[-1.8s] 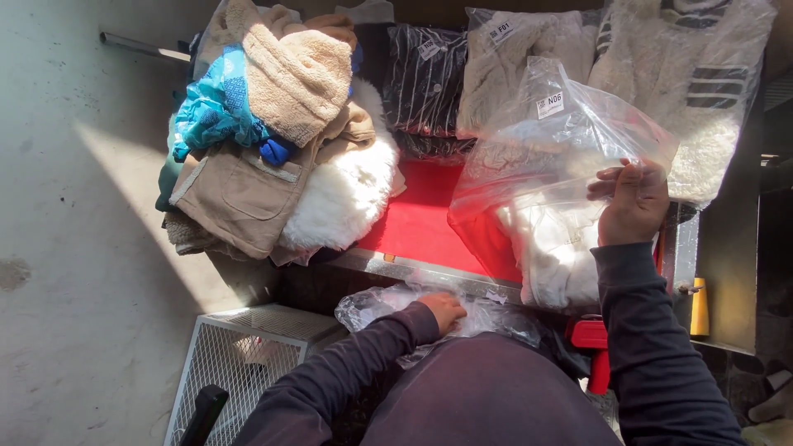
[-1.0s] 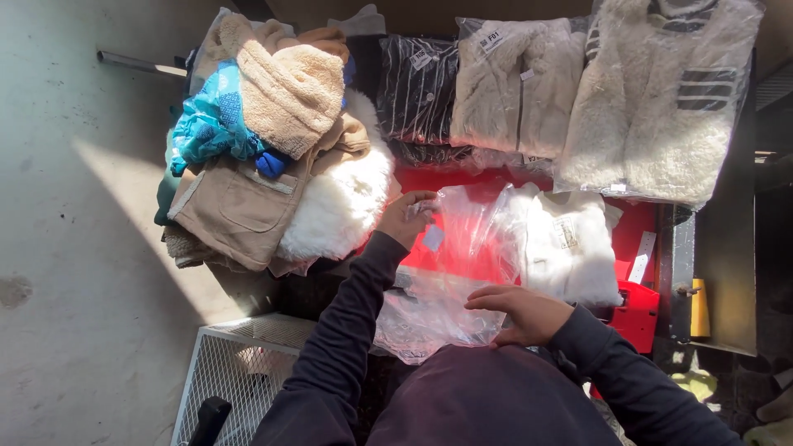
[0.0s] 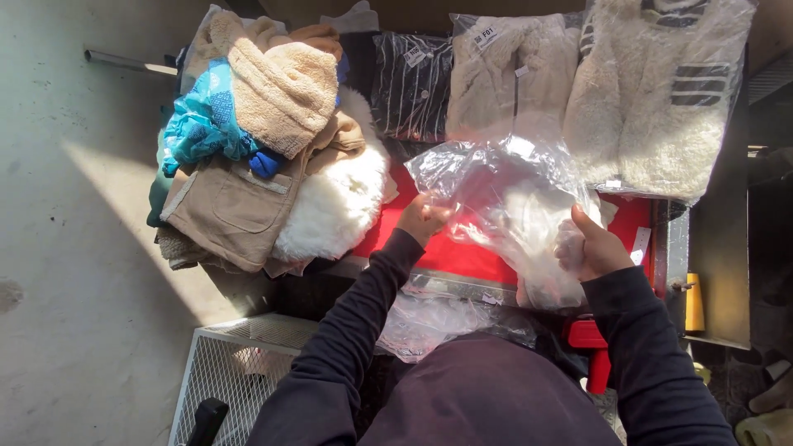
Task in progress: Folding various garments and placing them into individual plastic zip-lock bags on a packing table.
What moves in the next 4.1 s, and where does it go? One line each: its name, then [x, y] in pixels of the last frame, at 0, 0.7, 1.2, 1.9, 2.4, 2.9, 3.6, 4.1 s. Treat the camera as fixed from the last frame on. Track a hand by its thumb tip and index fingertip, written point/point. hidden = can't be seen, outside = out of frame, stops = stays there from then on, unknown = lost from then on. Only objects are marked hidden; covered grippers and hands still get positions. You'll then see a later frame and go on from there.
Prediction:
clear zip-lock bag with label: [502, 204] [454, 225] [451, 226] [505, 247] [501, 193] [493, 208] [482, 212] [453, 211]
folded white garment: [548, 242] [545, 243] [554, 239] [565, 249] [565, 249] [565, 249] [565, 249] [554, 236]
left hand: [446, 212]/[430, 189] [480, 322]/[470, 281] [455, 303]/[454, 277] [484, 297]/[485, 289] [426, 214]/[429, 210] [417, 249]/[397, 228] [462, 277]/[448, 241] [469, 298]/[462, 259]
right hand: [569, 208]/[566, 226] [550, 243]/[585, 217] [521, 240]/[560, 223] [530, 233]/[518, 223] [586, 193]/[600, 172] [537, 202]/[549, 185] [563, 192]/[578, 188] [558, 242]/[593, 218]

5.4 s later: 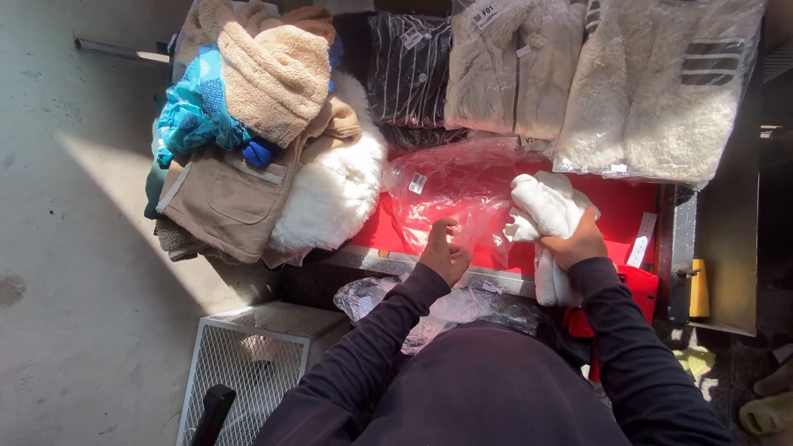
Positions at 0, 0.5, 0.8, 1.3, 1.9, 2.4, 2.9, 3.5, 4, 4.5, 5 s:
clear zip-lock bag with label: [456, 198] [471, 190] [458, 181] [462, 192] [452, 194] [464, 195] [487, 204] stops
folded white garment: [551, 229] [503, 260] [479, 245] [482, 278] [490, 240] [487, 241] [502, 231] [489, 218] [480, 214] [462, 221] [457, 230]
left hand: [467, 254]/[453, 223] [472, 236]/[472, 225] [444, 227]/[448, 224] [462, 226]/[480, 209] [473, 255]/[491, 249] [464, 265]/[467, 257] [458, 255]/[458, 251] [464, 256]/[466, 251] [473, 260]/[470, 257] [459, 245]/[430, 236] [452, 249]/[433, 224]
right hand: [544, 240]/[589, 203] [495, 254]/[496, 246] [492, 272]/[492, 243] [517, 295]/[495, 256] [505, 266]/[518, 220] [498, 250]/[540, 215] [529, 248]/[559, 236] [526, 224]/[540, 226] [511, 234]/[517, 231] [485, 259]/[490, 249] [492, 249]/[482, 218]

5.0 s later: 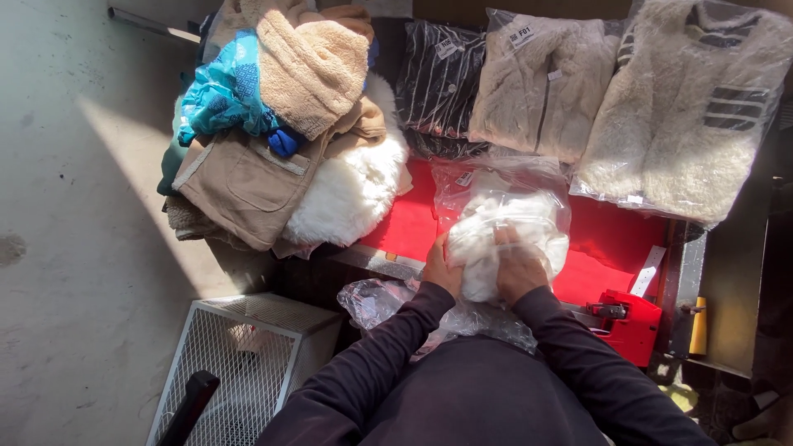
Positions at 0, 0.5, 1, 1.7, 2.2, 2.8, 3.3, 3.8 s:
clear zip-lock bag with label: [501, 223] [495, 222] [498, 222] [509, 225] [521, 228] [522, 229] [518, 231] [512, 244]
folded white garment: [506, 239] [499, 240] [500, 251] [509, 238] [518, 232] [525, 226] [518, 229] [513, 240]
left hand: [461, 259]/[444, 233] [452, 253]/[445, 237] [453, 258]/[449, 242] [459, 276]/[459, 260] [456, 274]/[457, 274] [451, 279]/[446, 274] [511, 286]/[504, 285] [479, 278]/[474, 270]
right hand: [501, 263]/[494, 232] [496, 245]/[488, 212] [497, 251]/[503, 232] [498, 272]/[516, 227] [537, 258]/[542, 262] [507, 273]/[537, 253] [555, 257]/[572, 254] [571, 245]/[576, 254]

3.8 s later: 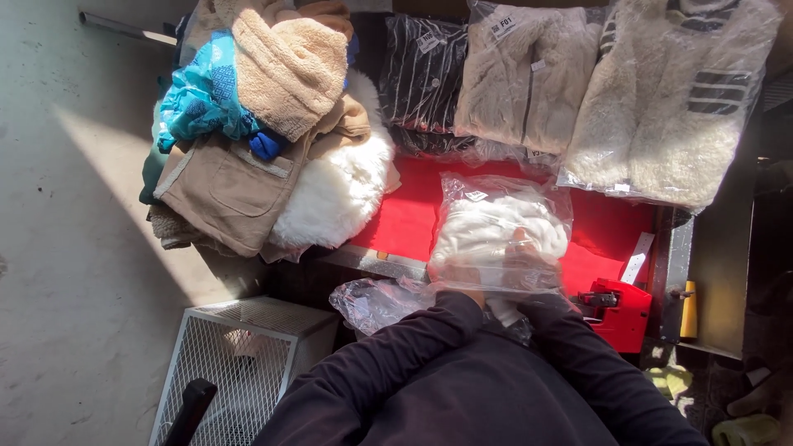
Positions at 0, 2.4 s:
folded white garment: [503, 234] [512, 218]
left hand: [471, 273]/[466, 265] [478, 275]/[485, 254]
right hand: [560, 238]/[564, 246] [504, 262]/[517, 239]

